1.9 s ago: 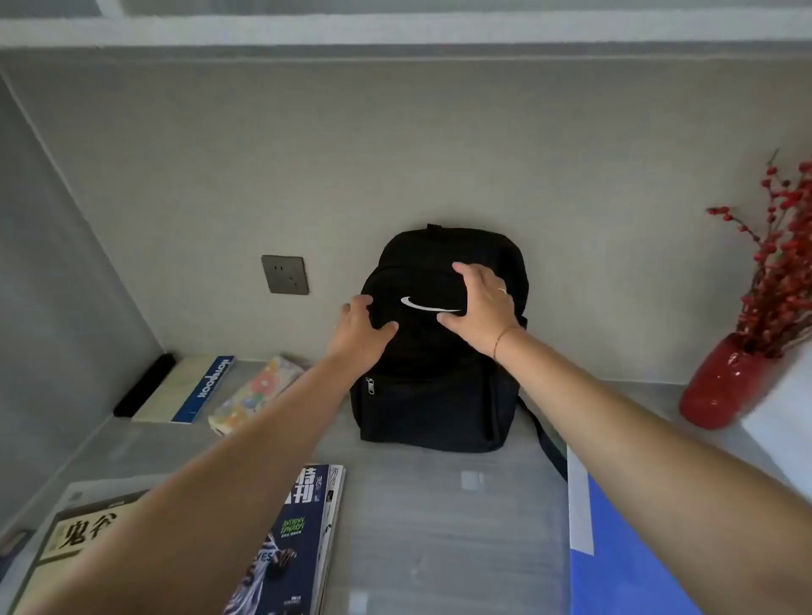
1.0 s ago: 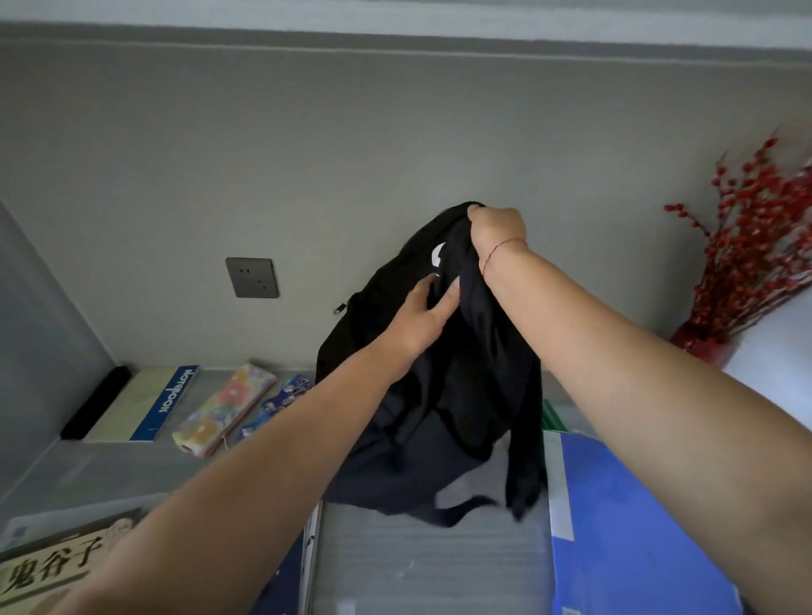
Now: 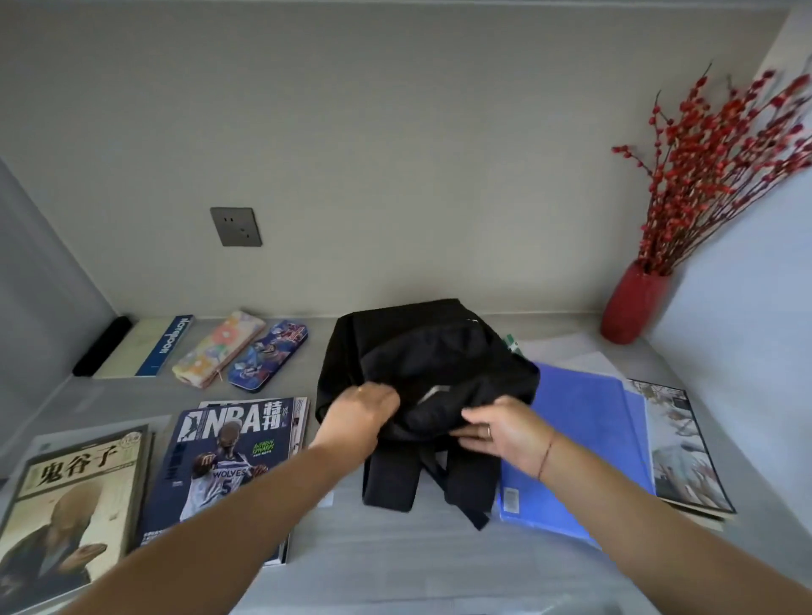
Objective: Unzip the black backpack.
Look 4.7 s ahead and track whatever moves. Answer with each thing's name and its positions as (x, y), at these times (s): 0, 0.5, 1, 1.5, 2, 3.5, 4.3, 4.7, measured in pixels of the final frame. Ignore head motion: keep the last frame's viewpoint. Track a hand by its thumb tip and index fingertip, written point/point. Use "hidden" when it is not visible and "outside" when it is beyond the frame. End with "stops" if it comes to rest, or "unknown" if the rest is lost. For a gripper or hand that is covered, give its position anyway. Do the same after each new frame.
black backpack: (421, 374) (409, 393) (396, 385) (393, 382) (401, 373) (403, 389) (387, 395) (387, 394)
left hand: (365, 432)/(385, 419) (345, 450)/(357, 427) (387, 382)/(396, 383) (478, 358)/(456, 368) (472, 341)/(464, 349) (452, 403)/(434, 405) (384, 468)/(386, 463) (387, 497)/(375, 486)
right hand: (459, 417)/(450, 408) (418, 458)/(417, 454) (506, 391)/(501, 391) (490, 368)/(486, 370) (484, 425)/(482, 424) (399, 451)/(404, 448) (406, 439)/(406, 435) (404, 438)/(404, 434)

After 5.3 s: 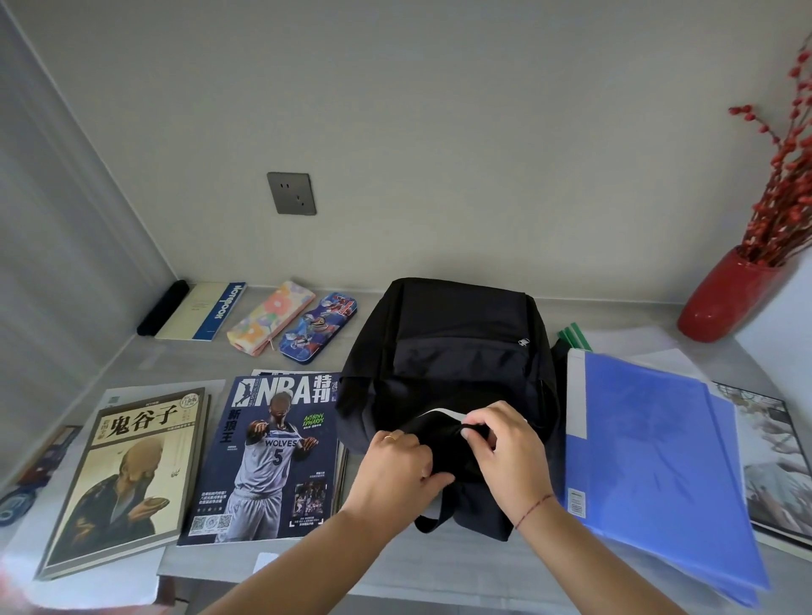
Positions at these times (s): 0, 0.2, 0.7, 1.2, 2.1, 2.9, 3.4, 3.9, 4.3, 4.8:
black backpack: (450, 378) (452, 378) (450, 382) (454, 381) (451, 396) (440, 389) (441, 392) (454, 393) (457, 399) (455, 390)
left hand: (449, 488)/(423, 498) (425, 466)/(426, 463) (348, 404)/(360, 402) (371, 388)/(380, 385) (460, 331)/(464, 322) (515, 357)/(515, 351) (512, 343)/(504, 347) (399, 321)/(396, 326) (386, 328)/(381, 332) (398, 379)/(402, 366)
right hand: (464, 431)/(463, 427) (465, 430)/(464, 424) (494, 449)/(494, 451) (408, 417)/(427, 396) (515, 343)/(520, 339) (514, 361)/(523, 357) (518, 360)/(520, 361) (524, 362)/(525, 359) (490, 358)/(493, 354) (498, 485)/(475, 441)

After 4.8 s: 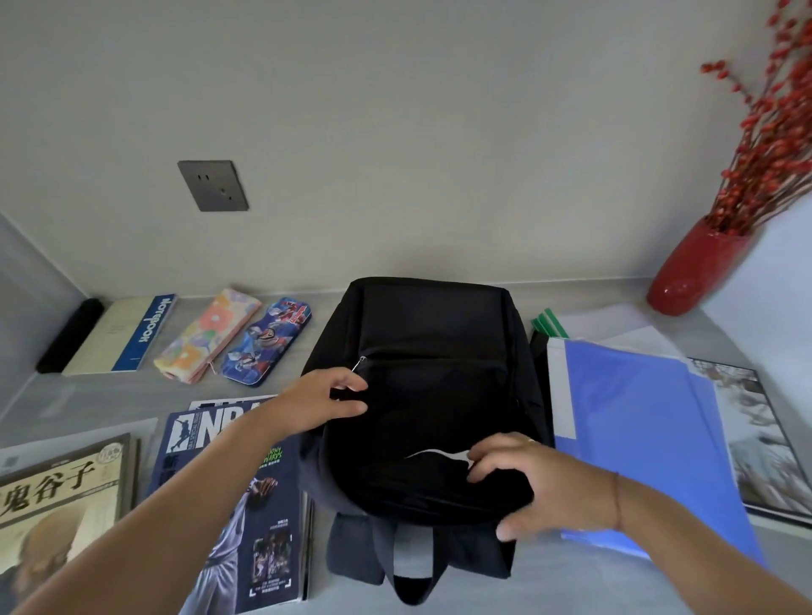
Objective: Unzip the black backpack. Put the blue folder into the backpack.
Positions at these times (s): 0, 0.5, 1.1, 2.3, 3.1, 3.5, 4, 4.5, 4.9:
black backpack: (431, 406) (434, 413) (434, 395) (401, 379) stops
blue folder: (641, 437) (641, 437) (641, 437) (635, 451) (674, 451) (711, 372) (662, 448) (666, 441) (728, 373)
blue folder: (747, 566) (747, 566) (747, 566) (747, 566) (747, 566) (747, 566) (715, 504) (690, 457) (804, 366)
left hand: (364, 404)/(368, 386) (414, 448)/(417, 423) (350, 276)/(351, 302) (580, 428)/(546, 398) (621, 405)/(597, 368) (675, 390)/(606, 353) (626, 418)/(596, 408) (611, 423)/(597, 398) (651, 391)/(642, 360)
right hand: (495, 530)/(462, 476) (494, 399)/(492, 397) (517, 333)/(515, 348) (702, 467)/(714, 467) (737, 473)/(723, 463) (781, 425)/(773, 397) (736, 473)/(725, 482) (708, 459)/(710, 457) (798, 414)/(801, 380)

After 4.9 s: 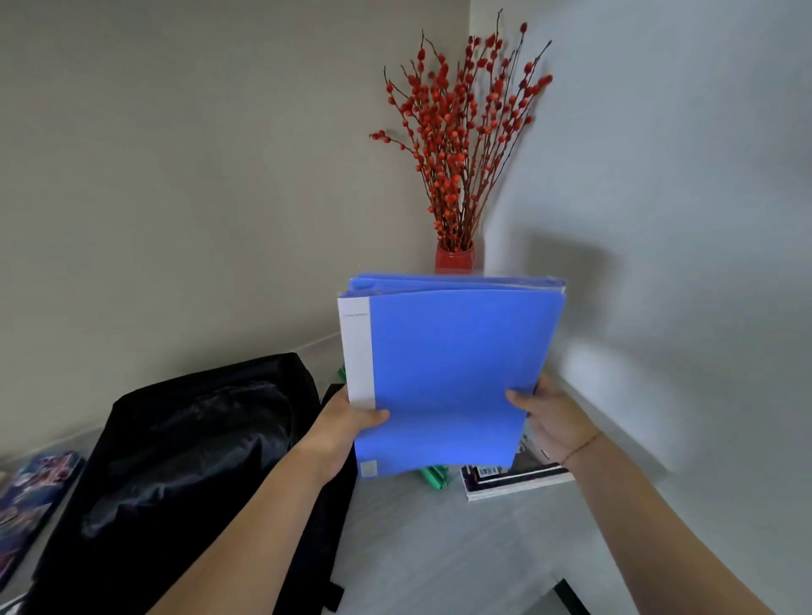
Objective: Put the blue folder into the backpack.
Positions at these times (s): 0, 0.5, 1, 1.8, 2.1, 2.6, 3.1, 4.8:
black backpack: (190, 488) (190, 488) (190, 488) (209, 501) (208, 497) (192, 487) (214, 499) (208, 536)
blue folder: (447, 378) (428, 389) (334, 551) outside outside outside outside (192, 601)
blue folder: (447, 368) (424, 383) hidden hidden hidden hidden hidden hidden
left hand: (391, 419)/(391, 389) (384, 397)/(374, 386) (190, 526)/(199, 523) (119, 584)/(146, 540) (146, 522)/(166, 508) (155, 501)/(144, 499) (196, 533)/(183, 536) (193, 509)/(183, 505)
right hand: (494, 394)/(496, 363) (479, 395)/(480, 370) (381, 533)/(379, 502) outside outside outside (313, 596)/(317, 597) (318, 496)/(333, 511)

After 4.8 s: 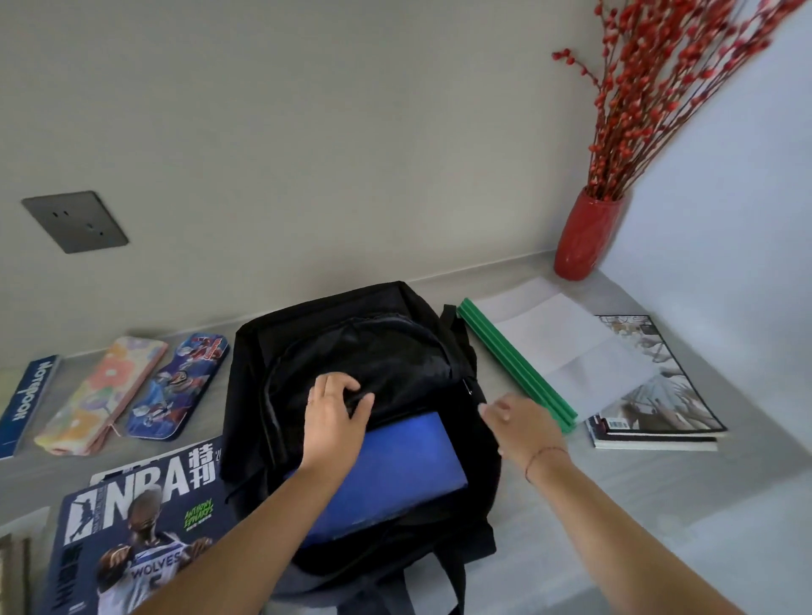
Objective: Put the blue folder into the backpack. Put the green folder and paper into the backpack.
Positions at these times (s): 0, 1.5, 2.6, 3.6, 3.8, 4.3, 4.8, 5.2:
black backpack: (362, 425) (348, 387) (348, 387) (353, 407) (355, 407) (368, 410) (359, 410) (362, 404)
green-spined clear folders with paper: (553, 349) (539, 351) (575, 317) (469, 537) (452, 548) (442, 538) (429, 540) (424, 528)
left hand: (364, 396)/(356, 391) (550, 347)/(524, 355) (567, 331)/(557, 320) (335, 440)/(325, 378) (311, 453)/(318, 410) (313, 436)/(320, 405) (306, 436)/(313, 403) (313, 435)/(320, 402)
right hand: (479, 409)/(487, 426) (623, 376)/(646, 351) (648, 335)/(641, 333) (550, 597)/(517, 551) (537, 593)/(509, 560) (474, 528)/(466, 521) (463, 529)/(455, 525) (474, 522)/(464, 514)

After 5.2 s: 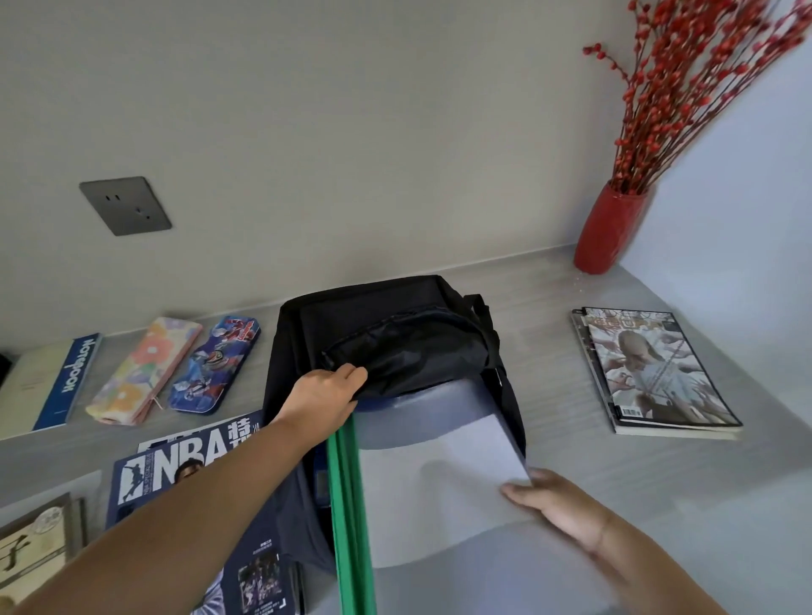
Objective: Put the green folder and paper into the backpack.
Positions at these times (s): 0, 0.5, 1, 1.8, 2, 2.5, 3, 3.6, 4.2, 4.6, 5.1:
green-spined clear folders with paper: (444, 507) (444, 505) (439, 533) (458, 532) (461, 530) (426, 488) (415, 484) (408, 452) (408, 450) (400, 436) (390, 448)
left hand: (342, 415)/(351, 383) (344, 419)/(355, 389) (373, 405)/(359, 389) (366, 391)/(363, 377) (320, 434)/(343, 401) (337, 405)/(351, 381) (327, 408)/(350, 390) (360, 402)/(388, 372) (352, 404)/(376, 373) (344, 408)/(369, 378) (337, 414)/(313, 361)
right hand: (499, 496)/(489, 489) (496, 486)/(485, 487) (494, 534)/(479, 525) (508, 490)/(495, 496) (515, 485)/(500, 491) (470, 446)/(464, 452) (460, 440)/(455, 442) (472, 436)/(472, 432) (396, 489)/(390, 485) (381, 463)/(376, 460) (472, 396)/(493, 359)

